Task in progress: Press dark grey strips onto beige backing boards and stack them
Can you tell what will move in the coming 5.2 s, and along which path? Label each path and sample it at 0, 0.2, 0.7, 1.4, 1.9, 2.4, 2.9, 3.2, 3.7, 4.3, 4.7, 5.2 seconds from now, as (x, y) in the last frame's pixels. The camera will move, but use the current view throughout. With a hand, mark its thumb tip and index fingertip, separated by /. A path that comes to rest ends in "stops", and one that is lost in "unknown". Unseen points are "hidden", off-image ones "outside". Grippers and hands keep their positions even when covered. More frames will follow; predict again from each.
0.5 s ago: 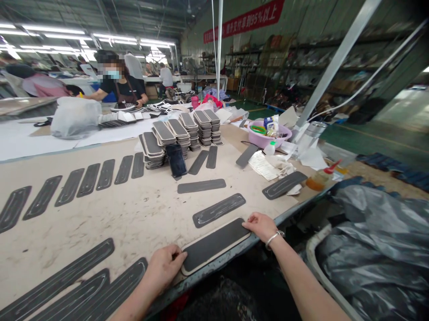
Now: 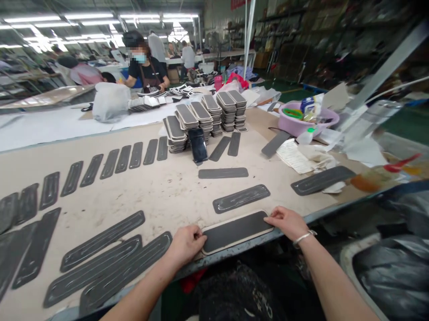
left hand: (202, 238)/(200, 243) (203, 238)/(200, 242) (197, 244)/(199, 233) (200, 238)/(203, 235) (205, 249)/(211, 245) (206, 250)/(211, 248) (207, 251)/(211, 249) (206, 252)/(210, 249) (199, 258)/(208, 247) (200, 246)/(205, 238) (196, 252)/(202, 246) (197, 252)/(202, 249)
right hand: (266, 218)/(273, 220) (265, 219)/(272, 220) (264, 219)/(271, 220) (265, 218)/(272, 220) (266, 219)/(271, 219) (267, 219)/(270, 219) (258, 219)/(256, 209) (213, 262)/(214, 231) (247, 234)/(249, 213) (247, 235)/(249, 214) (228, 250)/(223, 228) (220, 254)/(213, 233)

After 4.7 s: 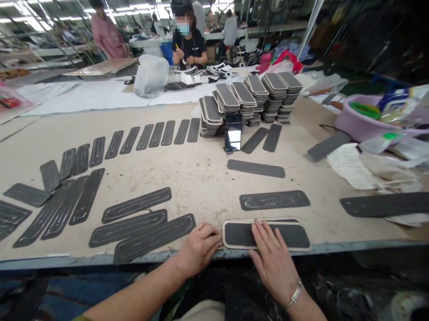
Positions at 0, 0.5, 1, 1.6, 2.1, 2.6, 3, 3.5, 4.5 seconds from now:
right hand: (252, 250)/(253, 227) (243, 252)/(239, 229) (238, 257)/(230, 235) (240, 257)/(228, 236) (242, 257)/(232, 234) (239, 262)/(232, 236) (239, 263)/(228, 240) (241, 260)/(225, 242) (311, 238)/(317, 228)

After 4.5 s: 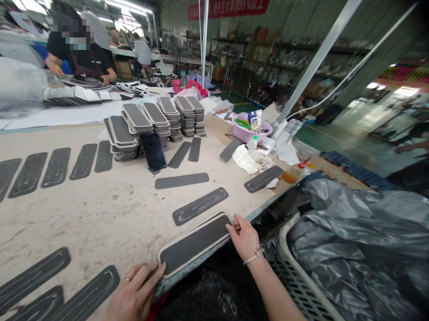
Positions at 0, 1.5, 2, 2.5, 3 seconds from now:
dark grey strip: (196, 244) (286, 316) outside outside outside
beige backing board: (196, 245) (286, 316) outside outside outside
left hand: (151, 281)/(166, 267) (271, 312)/(256, 277) outside/(269, 314) outside (278, 317)/(272, 304)
right hand: (231, 224)/(234, 214) (308, 280)/(287, 275) outside/(288, 304) outside/(302, 274) (302, 313)/(281, 284)

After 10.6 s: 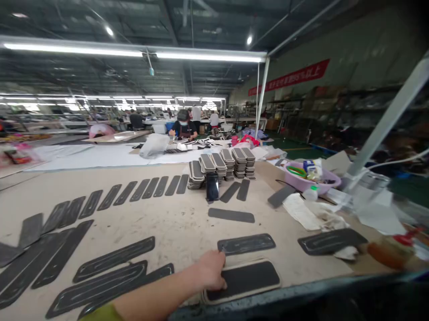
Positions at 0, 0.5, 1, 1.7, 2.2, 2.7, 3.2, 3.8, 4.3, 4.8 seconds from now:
dark grey strip: (245, 279) (212, 249) (181, 219) stops
beige backing board: (245, 281) (212, 251) (181, 220) stops
beige board with grey strip attached: (245, 284) (213, 255) (181, 223) stops
dark grey strip: (246, 243) (246, 243) (246, 243) (246, 243) (246, 243) (246, 243) (247, 242) (257, 249) (236, 306) (249, 285)
left hand: (227, 292)/(224, 267) (199, 262)/(200, 252) (181, 222)/(176, 222) (205, 291)/(214, 268) (245, 310)/(237, 263) (237, 296)/(237, 260) (218, 254)/(218, 257) (226, 245)/(224, 247) unknown

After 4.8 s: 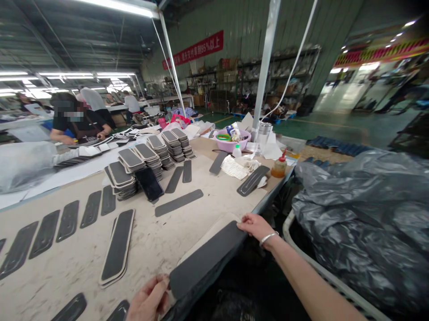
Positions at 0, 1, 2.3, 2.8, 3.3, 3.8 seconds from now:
dark grey strip: (208, 257) (216, 244) (214, 243) (216, 241) (213, 245) (210, 246)
left hand: (170, 273)/(171, 282) (184, 263)/(181, 272) (182, 261)/(182, 272) (183, 262)/(182, 270) (183, 262)/(182, 256) (185, 259)/(183, 256)
right hand: (236, 225)/(242, 225) (232, 217)/(238, 219) (235, 218)/(236, 219) stops

